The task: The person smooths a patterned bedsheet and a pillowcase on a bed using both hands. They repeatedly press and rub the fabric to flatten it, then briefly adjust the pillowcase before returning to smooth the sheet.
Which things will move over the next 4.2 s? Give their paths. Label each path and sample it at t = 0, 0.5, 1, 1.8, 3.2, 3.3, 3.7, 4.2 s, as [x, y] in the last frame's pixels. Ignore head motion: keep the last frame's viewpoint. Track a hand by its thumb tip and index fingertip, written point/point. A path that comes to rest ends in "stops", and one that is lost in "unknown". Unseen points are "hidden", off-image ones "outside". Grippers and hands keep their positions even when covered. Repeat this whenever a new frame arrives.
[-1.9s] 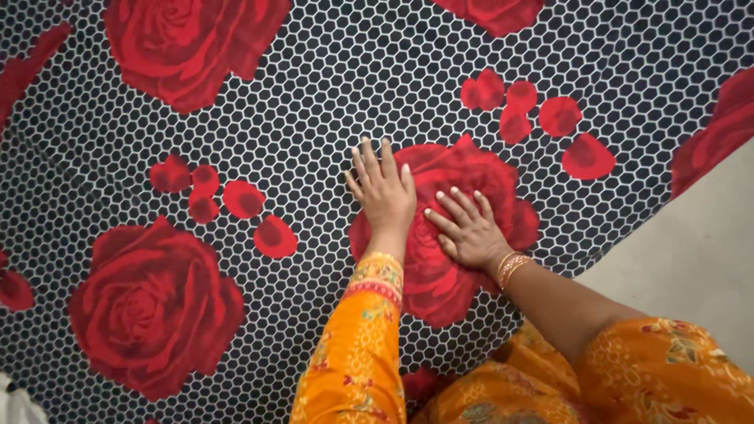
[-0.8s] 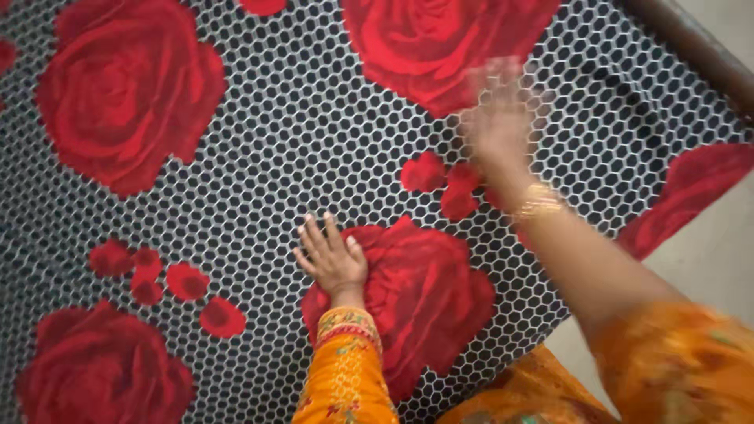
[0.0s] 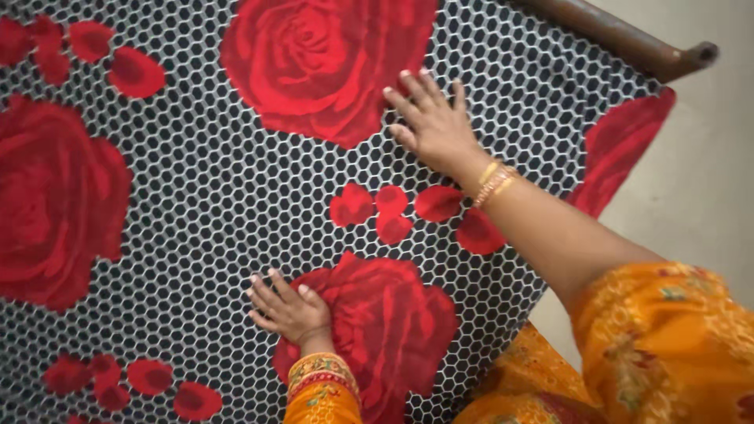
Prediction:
black honeycomb bedsheet with red roses: [265, 200] [291, 184] [312, 167] [301, 162] hidden hidden [240, 219] [248, 208]
left hand: [301, 285]/[270, 269] [297, 286]/[267, 271] [391, 177]/[367, 148] [389, 179]/[367, 151] [395, 181]/[371, 155] stops
right hand: [411, 122]/[408, 87] [563, 99]/[576, 70] [602, 115]/[621, 80] [662, 108]/[619, 107] unknown

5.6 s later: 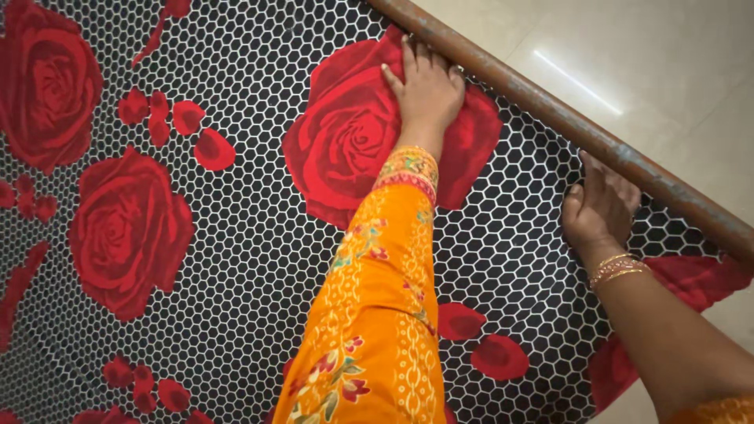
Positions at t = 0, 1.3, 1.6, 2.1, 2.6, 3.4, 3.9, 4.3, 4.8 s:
black honeycomb bedsheet with red roses: [283, 230] [280, 237] [281, 247] [262, 254] [232, 242] [220, 288] [223, 307] [243, 323] [199, 338]
left hand: [451, 66]/[430, 36] [562, 177]/[540, 127] [545, 231]/[542, 189] [307, 206]/[269, 194] [308, 208]/[272, 195] [315, 204]/[277, 189] [318, 205]/[286, 188] [311, 203]/[275, 188] [418, 350]/[382, 315]
right hand: [573, 189]/[584, 151] [568, 186]/[584, 152] [572, 185]/[585, 154] [583, 187]/[595, 163] [405, 215]/[388, 183] [241, 211]/[217, 197] [293, 185]/[278, 159] [306, 181]/[295, 156] [426, 290]/[399, 264]

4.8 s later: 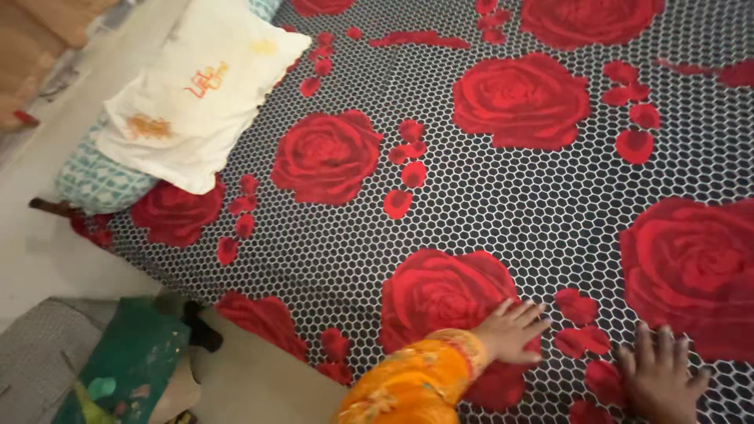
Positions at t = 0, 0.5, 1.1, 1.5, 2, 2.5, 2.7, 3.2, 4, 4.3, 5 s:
black honeycomb bedsheet with red roses: [471, 183] [465, 177] [472, 193] [466, 217] [409, 234] [398, 257] [401, 255] [395, 248] [424, 195] [428, 190] [444, 241]
left hand: [537, 359]/[548, 318] [417, 361]/[434, 326] [420, 344]/[434, 326] [425, 375]/[439, 343] [402, 383]/[414, 350] [407, 375]/[407, 368] [408, 372]/[407, 372] [347, 317]/[343, 313] [304, 315]/[297, 323] [296, 316]/[288, 324] [401, 325]/[406, 294]
right hand: [614, 352]/[631, 323] [533, 407]/[563, 366] [555, 397]/[557, 383] [572, 410]/[565, 398] [531, 367]/[540, 350] [453, 393]/[458, 370] [459, 385]/[462, 376] [442, 389]/[448, 373] [428, 388]/[427, 380] [428, 384]/[432, 375] [467, 365]/[480, 334]

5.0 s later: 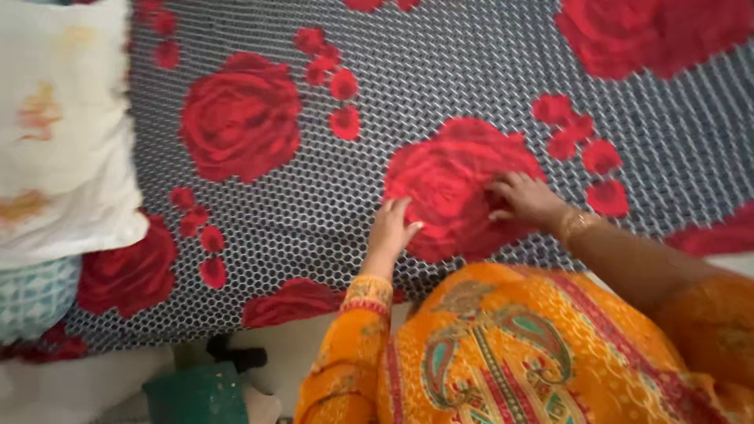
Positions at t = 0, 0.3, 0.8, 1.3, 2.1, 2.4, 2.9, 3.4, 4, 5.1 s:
black honeycomb bedsheet with red roses: [412, 130] [404, 140] [415, 127] [430, 86] [444, 61] [435, 70] [463, 80] [447, 79] [424, 80] [397, 120]
left hand: [420, 226]/[407, 199] [438, 229]/[437, 223] [442, 236]/[440, 233] [496, 234]/[493, 231] [495, 225]/[492, 224] [501, 240]/[495, 236] [512, 236]/[512, 231] [517, 246]/[517, 238] [529, 253]/[525, 234] [445, 243]/[431, 217]
right hand: [493, 220]/[488, 189] [502, 219]/[497, 208] [513, 233]/[507, 220] [619, 215]/[617, 207] [638, 200]/[621, 211] [625, 211]/[612, 212] [712, 225]/[709, 212] [713, 232]/[705, 225] [701, 237]/[690, 217] [513, 220]/[497, 210]

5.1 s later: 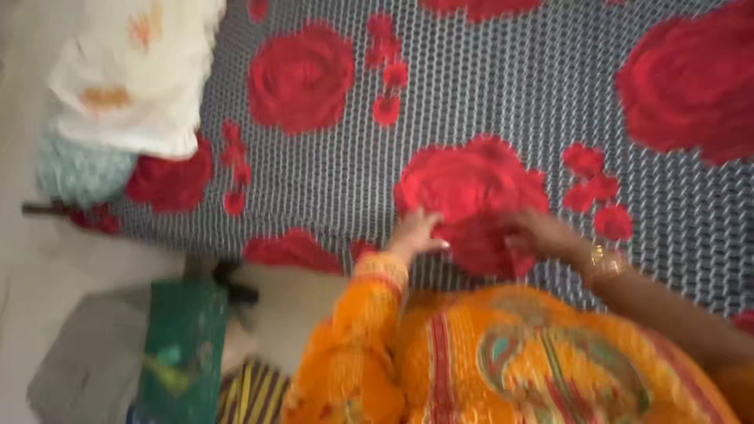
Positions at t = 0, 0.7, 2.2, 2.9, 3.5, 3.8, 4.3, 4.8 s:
black honeycomb bedsheet with red roses: [436, 118] [374, 157] [372, 118] [383, 103] [431, 76] [445, 90] [479, 102] [503, 102]
left hand: [443, 246]/[438, 219] [400, 198]/[396, 187] [265, 240]/[263, 250] [370, 185]/[356, 165] [321, 196]/[294, 186] [483, 222]/[482, 184] [534, 200]/[536, 182] [563, 296]/[583, 281]
right hand: [512, 245]/[501, 232] [442, 182]/[436, 170] [436, 179]/[444, 166] [438, 178]/[442, 164] [508, 247]/[496, 228] [545, 212]/[543, 191] [624, 220]/[629, 188] [626, 299]/[614, 263]

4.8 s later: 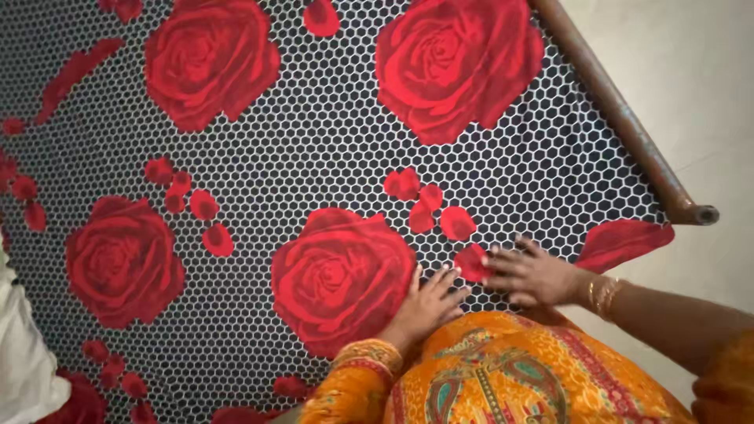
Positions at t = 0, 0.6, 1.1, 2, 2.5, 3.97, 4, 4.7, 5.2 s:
black honeycomb bedsheet with red roses: [300, 188] [335, 154] [323, 149] [288, 169] [275, 158] [261, 171] [263, 170] [268, 102] [271, 88]
left hand: [462, 311]/[469, 287] [414, 171]/[402, 144] [412, 177]/[402, 150] [379, 140]/[370, 122] [219, 78]/[185, 75] [351, 123]/[340, 89] [373, 132]/[368, 96] [282, 88]/[257, 67] [283, 95]/[259, 71]
right hand: [499, 296]/[472, 272] [536, 121]/[555, 89] [460, 122]/[466, 89] [394, 103]/[391, 76] [394, 104]/[398, 81] [384, 101]/[387, 76] [385, 101]/[388, 75] [323, 67]/[317, 44] outside

